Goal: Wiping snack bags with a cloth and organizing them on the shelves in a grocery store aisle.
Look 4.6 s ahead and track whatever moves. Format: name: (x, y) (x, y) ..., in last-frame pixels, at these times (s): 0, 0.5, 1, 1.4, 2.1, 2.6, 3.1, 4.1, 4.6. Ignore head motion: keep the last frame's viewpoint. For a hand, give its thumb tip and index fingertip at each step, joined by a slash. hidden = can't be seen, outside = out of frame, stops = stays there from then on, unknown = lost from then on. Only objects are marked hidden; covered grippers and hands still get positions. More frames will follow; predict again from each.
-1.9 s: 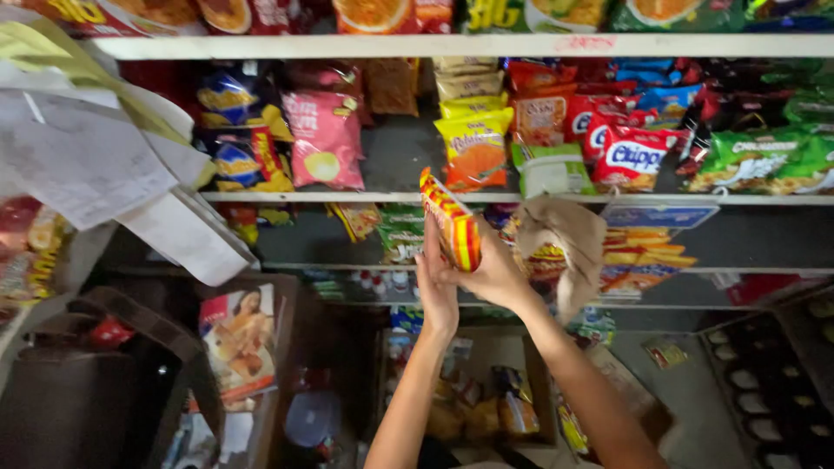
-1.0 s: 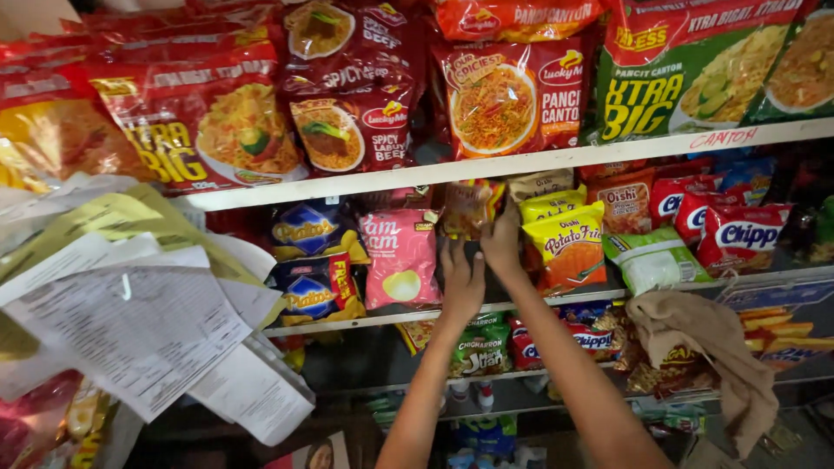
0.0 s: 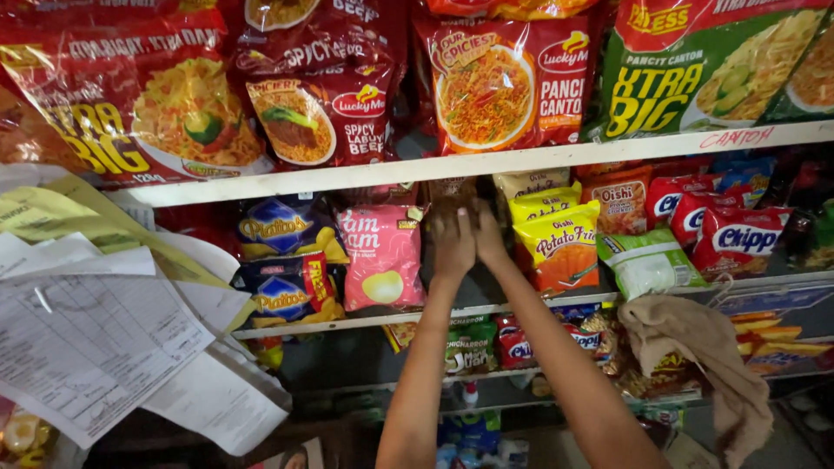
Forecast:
striped Oishi prawn cracker bag: hidden hidden hidden (412, 338) (456, 414) (502, 313) (596, 376) (734, 250) (720, 294)
striped Oishi prawn cracker bag: hidden hidden hidden hidden (426, 355) (515, 238) (582, 281) (719, 165) (729, 281)
striped Oishi prawn cracker bag: hidden hidden hidden hidden (388, 358) (460, 224) (501, 290) (634, 188) (649, 245)
left hand: (463, 215)/(451, 204) (439, 363)/(440, 345) (391, 327)/(364, 322) (400, 319)/(387, 309) (427, 380)/(377, 376) (499, 279)/(452, 235) (554, 344)/(523, 312) (716, 221)/(662, 191) (725, 287)/(705, 279)
right hand: (464, 218)/(469, 197) (464, 356)/(454, 337) (393, 313)/(390, 293) (394, 328)/(385, 288) (431, 391)/(423, 325) (513, 284)/(551, 211) (604, 337)/(704, 237) (728, 225)/(763, 219) (781, 262)/(763, 266)

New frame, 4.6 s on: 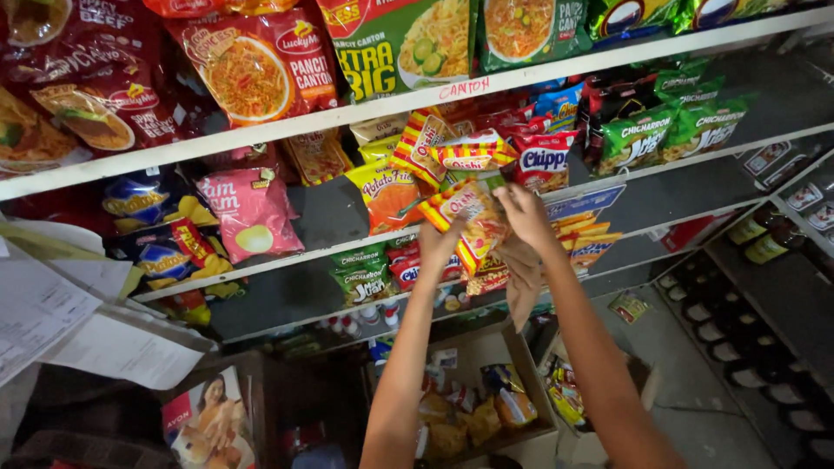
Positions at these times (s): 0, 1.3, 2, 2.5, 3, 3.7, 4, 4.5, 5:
striped Oishi prawn cracker bag: (467, 219) (434, 274) (436, 309) (421, 314) (415, 336) (344, 324) (325, 310) (336, 319) (365, 305)
beige cloth: (521, 276) (543, 274) (568, 293) (453, 328) (447, 330) (397, 335) (408, 296) (367, 299) (387, 344)
left hand: (463, 214)/(458, 210) (417, 262)/(428, 254) (409, 296)/(425, 290) (423, 325)/(435, 307) (387, 341)/(408, 321) (297, 329)/(325, 300) (279, 322)/(307, 291) (306, 333)/(336, 308) (335, 331)/(342, 301)
right hand: (497, 192)/(496, 196) (563, 226)/(550, 229) (527, 264)/(526, 235) (433, 282)/(428, 256) (428, 293)/(419, 270) (384, 343)/(384, 302) (400, 310)/(392, 284) (348, 314)/(332, 286) (365, 311)/(373, 280)

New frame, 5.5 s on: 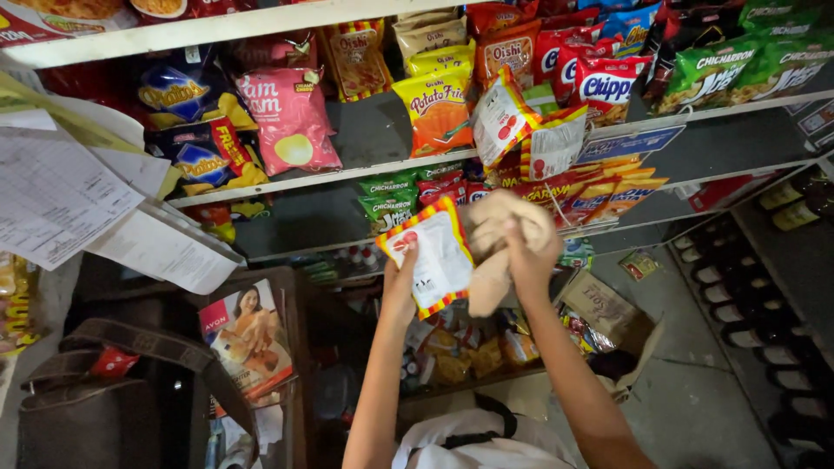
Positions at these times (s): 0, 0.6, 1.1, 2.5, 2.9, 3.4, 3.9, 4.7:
striped Oishi prawn cracker bag: (430, 257) (421, 248) (384, 264) (469, 229) (508, 186) (546, 160) (528, 167) (523, 169)
striped Oishi prawn cracker bag: (555, 146) (555, 146) (555, 146) (555, 146) (575, 125) (679, 29) (523, 77) (523, 89)
beige cloth: (502, 241) (461, 252) (442, 288) (266, 327) stops
left hand: (411, 245)/(419, 238) (433, 255)/(428, 234) (362, 273)/(361, 255) (462, 237)/(456, 215) (496, 190)/(493, 175) (537, 164)/(528, 147) (522, 173)/(509, 159) (516, 178)/(495, 147)
right hand: (501, 225)/(509, 211) (449, 247)/(434, 236) (438, 249)/(437, 238) (489, 238)/(497, 223) (559, 159)/(562, 103) (692, 43)/(696, 33) (602, 54)/(603, 23) (548, 97)/(549, 99)

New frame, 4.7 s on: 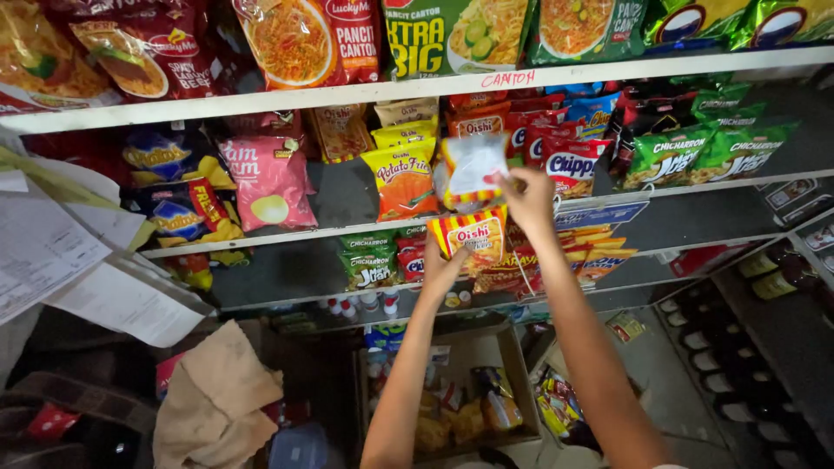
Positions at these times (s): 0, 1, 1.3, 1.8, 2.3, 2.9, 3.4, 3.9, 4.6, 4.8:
striped Oishi prawn cracker bag: (472, 240) (362, 210) (321, 175) (331, 167) (343, 159) (336, 144) (347, 139) stops
striped Oishi prawn cracker bag: (473, 168) (492, 123) stops
striped Oishi prawn cracker bag: (464, 184) (464, 184) (464, 184) (464, 184) (464, 184) (464, 184) (464, 184) (464, 184) (495, 185) (509, 194)
left hand: (467, 247)/(449, 218) (358, 218)/(340, 200) (318, 191)/(296, 180) (333, 205)/(311, 182) (325, 197)/(288, 174) (337, 184)/(325, 159) (346, 157)/(337, 145) (354, 169)/(341, 155) (452, 194)/(437, 179) (463, 203)/(444, 182)
right hand: (495, 176)/(498, 178) (387, 220)/(394, 194) (339, 181)/(349, 160) (344, 166)/(364, 163) (352, 164)/(367, 168) (344, 165)/(345, 156) (345, 160)/(342, 141) (381, 177)/(375, 166) (524, 163)/(522, 165) (535, 163)/(532, 167)

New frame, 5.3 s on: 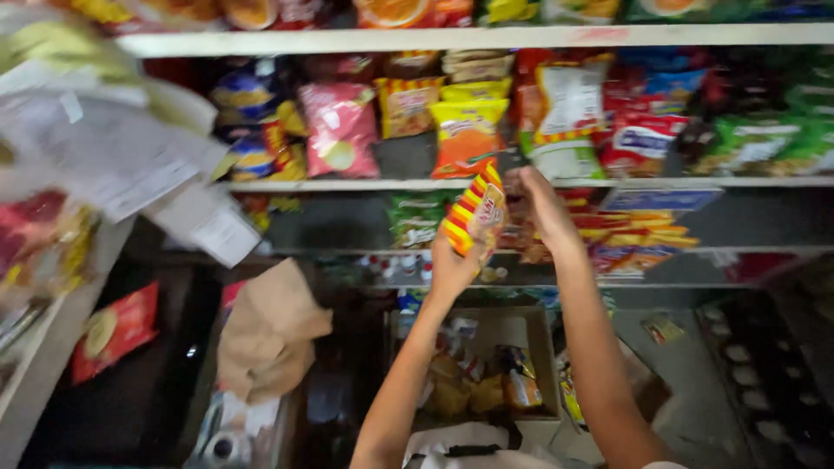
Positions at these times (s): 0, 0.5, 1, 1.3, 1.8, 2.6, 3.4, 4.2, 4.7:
striped Oishi prawn cracker bag: (477, 211) (274, 271) (322, 243) (414, 254) (517, 283) (504, 234) (515, 280) (550, 250) (545, 297)
beige cloth: (271, 331) (271, 331) (437, 296) (477, 247) (530, 242) (488, 279) (531, 279) (520, 289) (606, 283)
left hand: (480, 235)/(470, 211) (270, 274)/(268, 266) (297, 244)/(299, 233) (431, 258)/(411, 228) (518, 290)/(511, 261) (497, 268)/(497, 248) (493, 257)/(506, 246) (515, 270)/(540, 253) (502, 286)/(531, 270)
right hand: (523, 170)/(509, 176) (311, 273)/(310, 260) (432, 280)/(429, 265) (465, 275)/(491, 223) (562, 223)/(563, 211) (493, 312)/(487, 286) (564, 293)/(571, 279) (537, 339)/(523, 305) (657, 297)/(659, 275)

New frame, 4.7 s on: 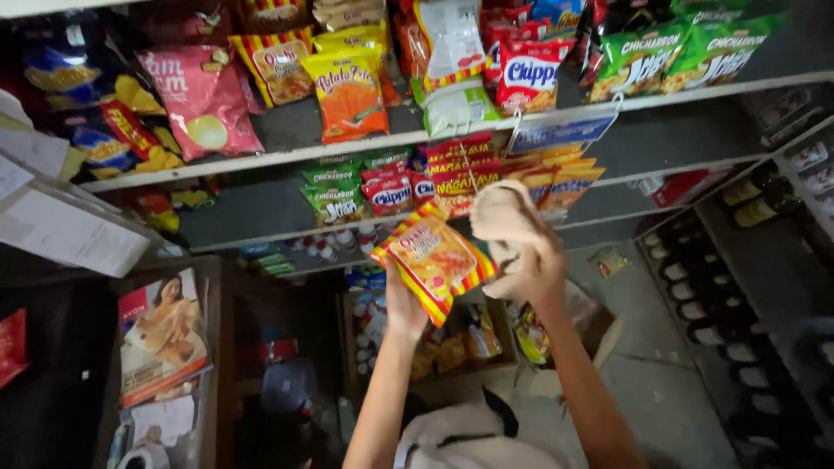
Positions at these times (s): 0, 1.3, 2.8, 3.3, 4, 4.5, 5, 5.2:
striped Oishi prawn cracker bag: (434, 259) (445, 272) (482, 295) (437, 253) (375, 197) (353, 193) (288, 126) (290, 98)
beige cloth: (508, 234) (540, 254) (457, 223) (414, 238) (506, 149) (470, 163) stops
left hand: (385, 256)/(418, 235) (402, 273)/(432, 252) (471, 274)/(466, 250) (408, 234)/(414, 217) (340, 200)/(360, 190) (324, 196)/(334, 181) (262, 160)/(258, 140) (262, 129)/(253, 116)
right hand: (528, 239)/(526, 218) (562, 260)/(561, 254) (463, 216)/(460, 188) (420, 243)/(405, 212) (508, 135)/(512, 127) (390, 171)/(398, 158) (290, 110)/(305, 104) (294, 97)/(318, 104)

